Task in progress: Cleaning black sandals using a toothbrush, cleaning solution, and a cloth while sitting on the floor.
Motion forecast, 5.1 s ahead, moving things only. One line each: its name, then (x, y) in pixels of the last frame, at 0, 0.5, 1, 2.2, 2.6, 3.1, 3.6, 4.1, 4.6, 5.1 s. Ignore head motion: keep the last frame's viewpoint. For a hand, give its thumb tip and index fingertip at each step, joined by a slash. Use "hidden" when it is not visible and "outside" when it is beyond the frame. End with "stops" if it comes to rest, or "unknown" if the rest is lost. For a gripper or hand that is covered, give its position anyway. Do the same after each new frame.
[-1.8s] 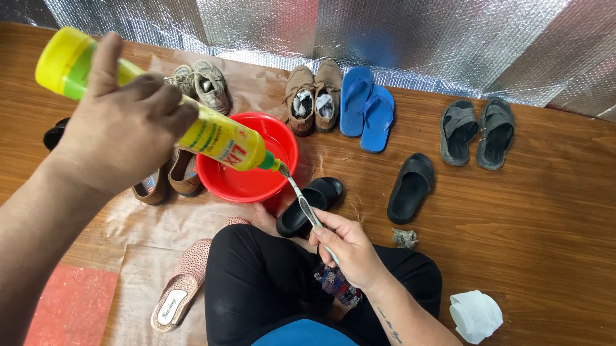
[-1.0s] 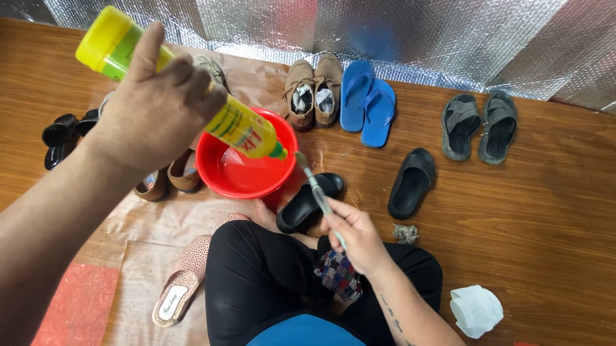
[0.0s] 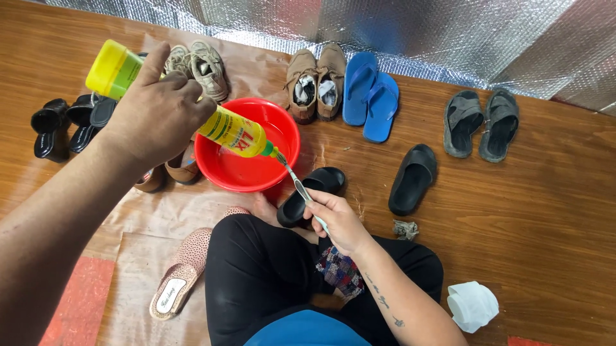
yellow dish soap bottle: (183, 104) (200, 100) (244, 74) (239, 38) stops
green and yellow bottle cap: (270, 150) (275, 151) (293, 152) (285, 129) (283, 130) (280, 130) (282, 135) stops
white and gray toothbrush: (302, 191) (330, 138) (291, 83) (311, 178) stops
left hand: (191, 112)/(197, 103) (200, 102)/(219, 88) (237, 110)/(234, 67) (272, 89)/(263, 52) (269, 84)/(261, 54) (267, 84)/(258, 58) (265, 81)/(253, 43) (271, 87)/(258, 46) (270, 88)/(257, 48) (273, 87)/(257, 52)
right hand: (309, 204)/(297, 189) (300, 168)/(306, 157) (261, 137)/(279, 112) (318, 193)/(303, 175) (316, 191)/(303, 174) (314, 192)/(301, 174) stops

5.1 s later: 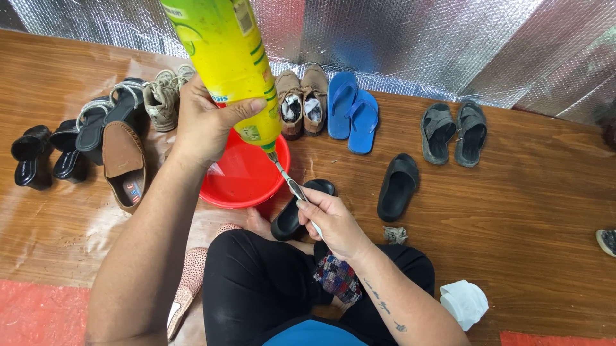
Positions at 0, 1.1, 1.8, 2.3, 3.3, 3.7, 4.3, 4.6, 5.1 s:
yellow dish soap bottle: (229, 60) (210, 86) (224, 56) (216, 58) (244, 129) (261, 137) (287, 139) (383, 173) (419, 198)
green and yellow bottle cap: (269, 148) (273, 152) (275, 138) (271, 141) (317, 169) (339, 178) (479, 262) (504, 313) outside
white and gray toothbrush: (296, 189) (312, 148) (301, 191) (298, 192) (335, 164) (357, 158) (501, 272) (525, 328) outside
left hand: (263, 104)/(247, 73) (206, 81)/(219, 84) (249, 84)/(232, 50) (243, 82)/(229, 59) (256, 137)/(261, 132) (281, 143)/(279, 141) (276, 125)/(296, 136) (369, 155)/(388, 168) (412, 176)/(421, 199)
right hand: (299, 201)/(292, 183) (268, 163)/(283, 151) (303, 197)/(287, 184) (299, 198)/(281, 188) (302, 175)/(317, 152) (325, 180)/(328, 172) (468, 261)/(477, 255) (504, 317)/(504, 312) outside

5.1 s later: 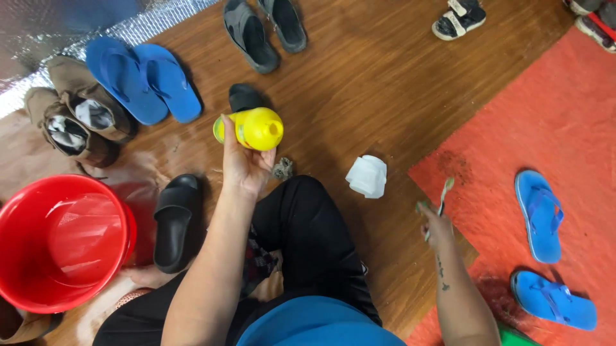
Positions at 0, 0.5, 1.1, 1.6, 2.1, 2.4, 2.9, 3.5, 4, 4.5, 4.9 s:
yellow dish soap bottle: (249, 129) (217, 137) (171, 147) (169, 147) (156, 150) (149, 152) (158, 139) (141, 150) (156, 152) (191, 163) (178, 168)
green and yellow bottle cap: (421, 208) (408, 233) stops
white and gray toothbrush: (441, 207) (308, 171) (253, 188) (288, 186) (286, 182) (263, 188) (260, 194) (291, 195) (374, 147) (263, 175) (248, 178)
left hand: (219, 116)/(255, 126) (185, 131)/(225, 134) (133, 142)/(179, 138) (143, 142)/(179, 139) (141, 145)/(167, 143) (128, 145)/(160, 143) (167, 138)/(172, 138) (129, 143)/(149, 148) (133, 143)/(165, 146) (162, 156)/(199, 156) (148, 163)/(188, 161)
right hand: (416, 202)/(426, 206) (331, 195)/(324, 179) (275, 192)/(264, 182) (298, 185)/(286, 176) (310, 194)/(291, 176) (292, 205)/(274, 192) (268, 197)/(260, 191) (320, 207)/(304, 195) (366, 184)/(374, 163) (260, 196)/(266, 180) (244, 197)/(250, 183)

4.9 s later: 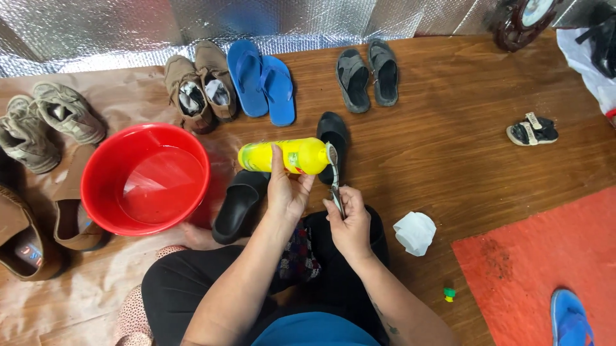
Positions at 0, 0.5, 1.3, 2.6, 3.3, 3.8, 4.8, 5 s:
yellow dish soap bottle: (284, 157) (266, 149) (287, 152) (232, 147) (238, 146) (242, 146) (495, 180) (525, 252)
green and yellow bottle cap: (449, 294) (449, 294) (446, 294) (279, 164) (300, 158) (302, 156) (554, 185) (577, 254)
white and gray toothbrush: (336, 187) (392, 216) (458, 288) (294, 163) (325, 140) (331, 138) (576, 193) (593, 270)
left hand: (271, 143)/(290, 155) (259, 138)/(279, 149) (290, 140)/(305, 150) (228, 146)/(240, 148) (242, 143)/(247, 146) (242, 140)/(251, 145) (198, 168)/(216, 163) (233, 203)/(228, 197)
right hand: (326, 201)/(336, 192) (381, 236)/(372, 231) (431, 290)/(443, 297) (292, 163)/(292, 150) (301, 164)/(304, 147) (300, 166)/(306, 144) (526, 181)/(547, 179) (558, 242)/(584, 254)

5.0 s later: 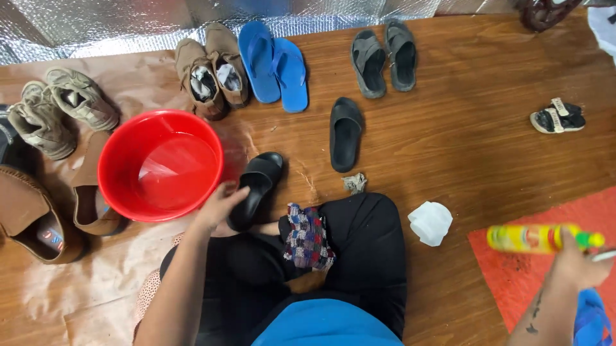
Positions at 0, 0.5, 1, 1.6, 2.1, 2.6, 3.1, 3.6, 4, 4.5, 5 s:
yellow dish soap bottle: (534, 238) (515, 268) (532, 269) (516, 262) stops
green and yellow bottle cap: (589, 240) (565, 268) (583, 272) (565, 262) stops
white and gray toothbrush: (603, 256) (589, 279) outside (351, 165) (258, 188) (270, 172) (258, 181) (257, 181) (291, 167) stops
black slide sandal: (255, 190) (255, 190) (264, 193) (253, 188) (241, 176) (245, 174) (242, 173) (247, 176) (251, 174) (256, 175) (261, 180)
left hand: (243, 190)/(236, 184) (243, 216)/(222, 195) (246, 220)/(221, 196) (249, 221)/(232, 207) (224, 183)/(225, 194) (228, 188)/(226, 196) (226, 188)/(225, 198) (244, 197)/(233, 195) (254, 206)/(236, 177) (248, 220)/(230, 188) (240, 220)/(230, 189)
right hand: (569, 229)/(596, 240) (546, 258)/(575, 277) (615, 266)/outside (353, 177)/(345, 170) (271, 203)/(261, 182) (277, 192)/(266, 175) (275, 198)/(263, 182) (273, 193)/(264, 177) (308, 179)/(295, 163) (298, 187)/(291, 175) (301, 185)/(292, 174)

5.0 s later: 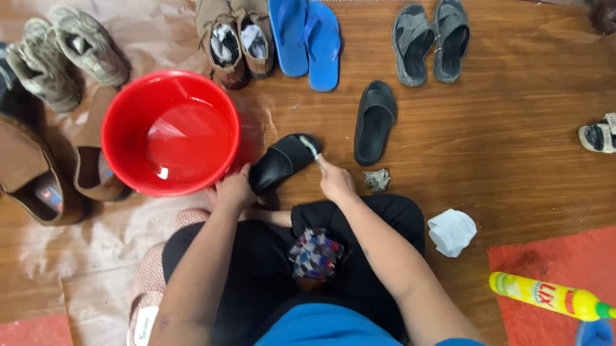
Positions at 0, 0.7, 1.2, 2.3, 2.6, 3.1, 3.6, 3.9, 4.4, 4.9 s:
white and gray toothbrush: (316, 155) (314, 151) (314, 148) (323, 162) (326, 165) (330, 161) (328, 166) (347, 162) (324, 158) (317, 154)
left hand: (255, 198)/(247, 163) (257, 196)/(247, 162) (276, 178)/(268, 169) (299, 180)/(297, 170) (301, 174)/(294, 171) (310, 175)/(307, 180) (310, 175)/(307, 181) (310, 174)/(305, 181) (303, 166)/(302, 164) (293, 160)/(295, 155)
right hand: (324, 172)/(316, 157) (323, 172)/(314, 156) (321, 169)/(315, 152) (334, 188)/(328, 165) (336, 189)/(328, 167) (342, 187)/(328, 166) (339, 192)/(324, 170) (353, 185)/(341, 164) (339, 184)/(326, 163) (334, 185)/(325, 160)

